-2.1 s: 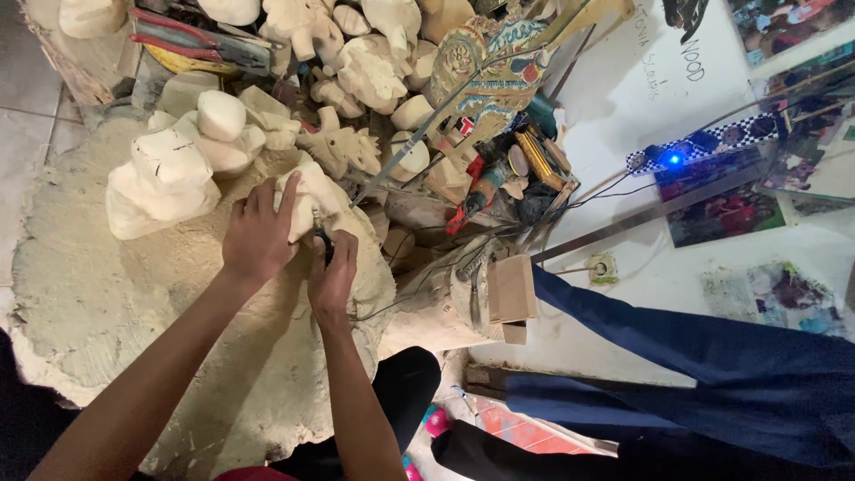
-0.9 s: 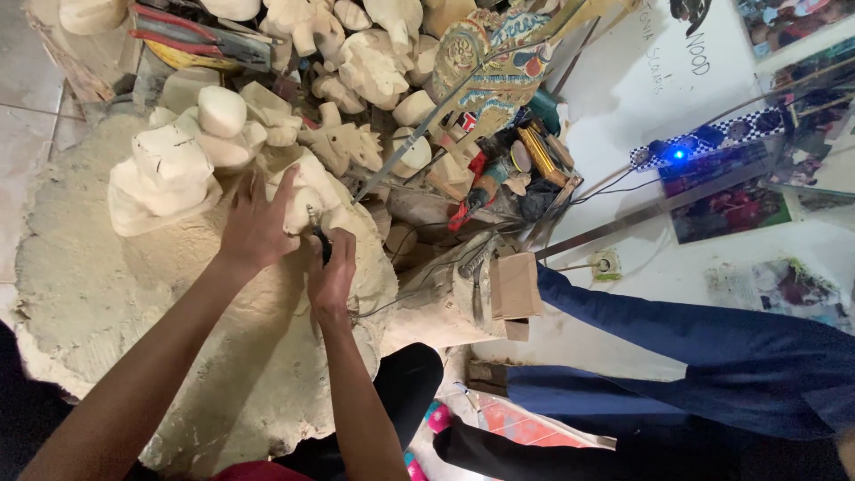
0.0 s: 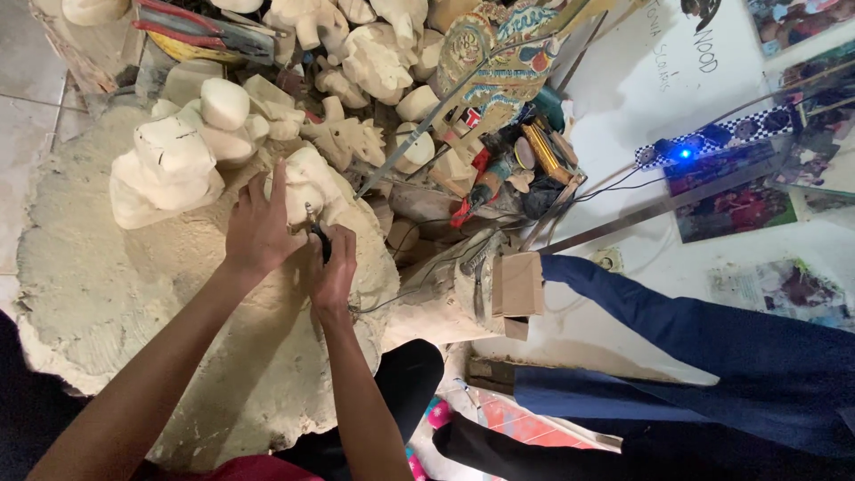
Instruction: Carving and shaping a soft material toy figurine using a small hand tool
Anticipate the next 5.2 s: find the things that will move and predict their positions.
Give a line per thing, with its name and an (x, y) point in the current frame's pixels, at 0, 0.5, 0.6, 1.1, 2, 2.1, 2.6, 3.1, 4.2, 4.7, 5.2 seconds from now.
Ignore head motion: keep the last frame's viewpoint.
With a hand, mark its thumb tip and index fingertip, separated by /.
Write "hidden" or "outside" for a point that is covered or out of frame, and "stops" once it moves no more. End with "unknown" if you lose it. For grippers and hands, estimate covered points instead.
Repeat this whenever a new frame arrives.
right hand: (315, 232)/(322, 225) (314, 233)/(322, 226) (310, 233)/(316, 227) (330, 230)/(334, 222) (318, 233)/(327, 232) (312, 237)/(321, 236) (331, 227)/(339, 226) stops

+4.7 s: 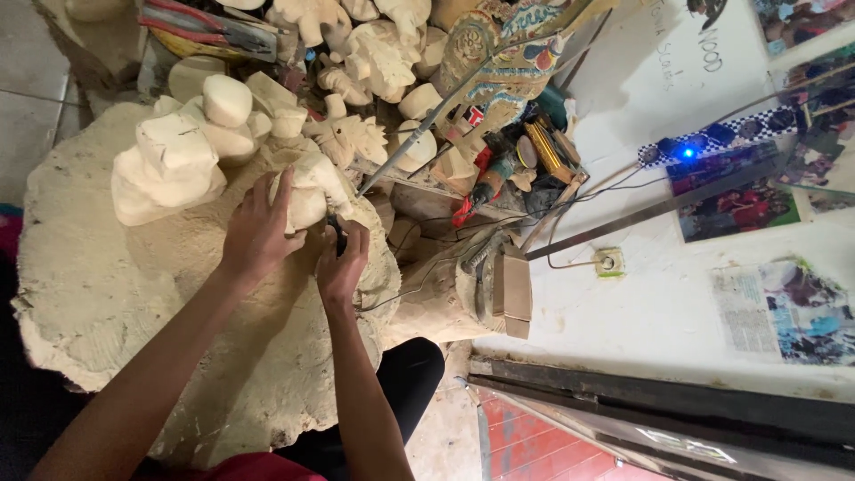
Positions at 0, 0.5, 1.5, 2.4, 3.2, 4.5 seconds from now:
right hand: (333, 225)/(340, 223) (333, 225)/(339, 225) (323, 230)/(331, 231) (330, 224)/(340, 223) (317, 232)/(326, 226) (323, 229)/(331, 223)

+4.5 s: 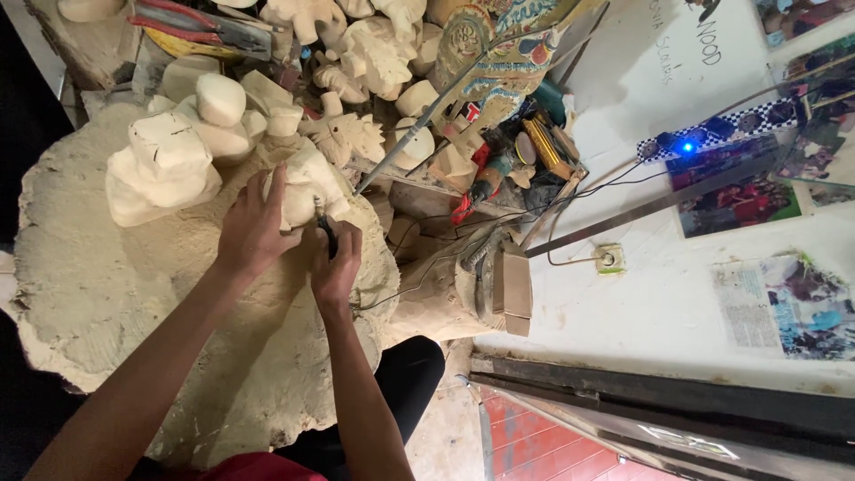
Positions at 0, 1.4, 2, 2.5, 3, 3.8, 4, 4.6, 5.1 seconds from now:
left hand: (298, 233)/(283, 163) (296, 234)/(285, 165) (295, 234)/(288, 163) (298, 235)/(287, 166) (298, 232)/(284, 165) (300, 231)/(273, 161) (302, 228)/(273, 153) (299, 215)/(285, 150) (298, 226)/(287, 153)
right hand: (320, 228)/(327, 221) (319, 231)/(326, 226) (306, 236)/(315, 235) (323, 229)/(330, 227) (327, 226)/(332, 226) (328, 227)/(333, 222) (321, 228)/(329, 227) (322, 229)/(330, 221) (322, 230)/(334, 220)

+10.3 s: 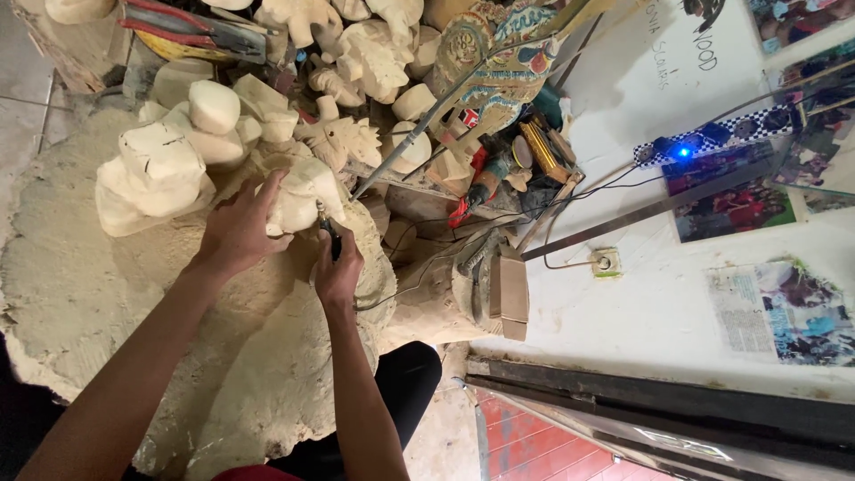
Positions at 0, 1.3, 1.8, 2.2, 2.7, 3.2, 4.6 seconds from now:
small black rotary carving tool: (331, 237) (322, 240) (314, 244) (332, 236) stops
right hand: (321, 231)/(327, 224) (314, 235)/(320, 227) (304, 241)/(309, 234) (320, 231)/(324, 222) stops

